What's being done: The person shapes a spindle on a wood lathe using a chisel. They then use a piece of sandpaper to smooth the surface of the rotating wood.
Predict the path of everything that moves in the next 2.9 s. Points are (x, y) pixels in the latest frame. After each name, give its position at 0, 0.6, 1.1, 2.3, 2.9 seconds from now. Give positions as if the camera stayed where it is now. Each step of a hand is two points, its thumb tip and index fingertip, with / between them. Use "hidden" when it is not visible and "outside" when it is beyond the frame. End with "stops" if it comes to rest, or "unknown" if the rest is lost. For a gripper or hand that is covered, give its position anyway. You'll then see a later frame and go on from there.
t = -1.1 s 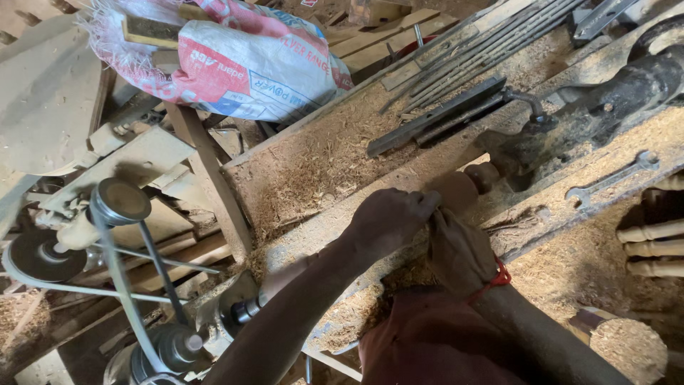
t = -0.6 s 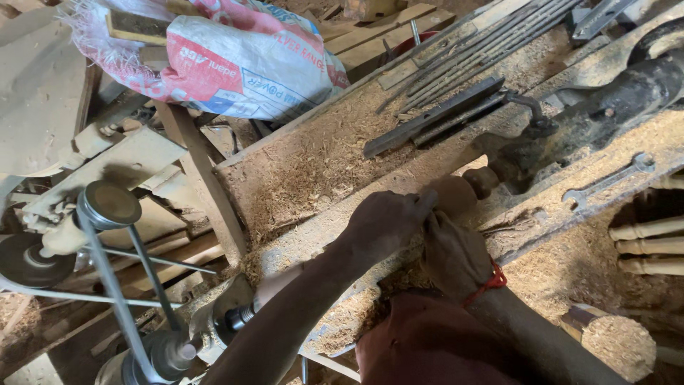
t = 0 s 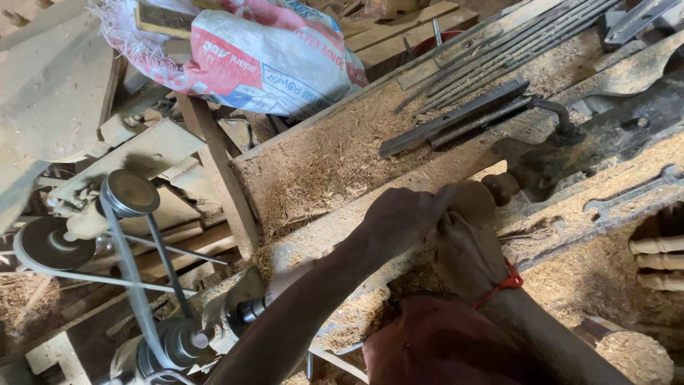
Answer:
left hand: (427, 224)/(447, 185) (424, 222)/(444, 185) (435, 225)/(442, 191) (436, 202)/(444, 186) (440, 217)/(446, 188)
right hand: (441, 248)/(437, 219) (440, 241)/(435, 218) (451, 231)/(449, 221) (453, 227)/(452, 213) (464, 218)/(454, 213)

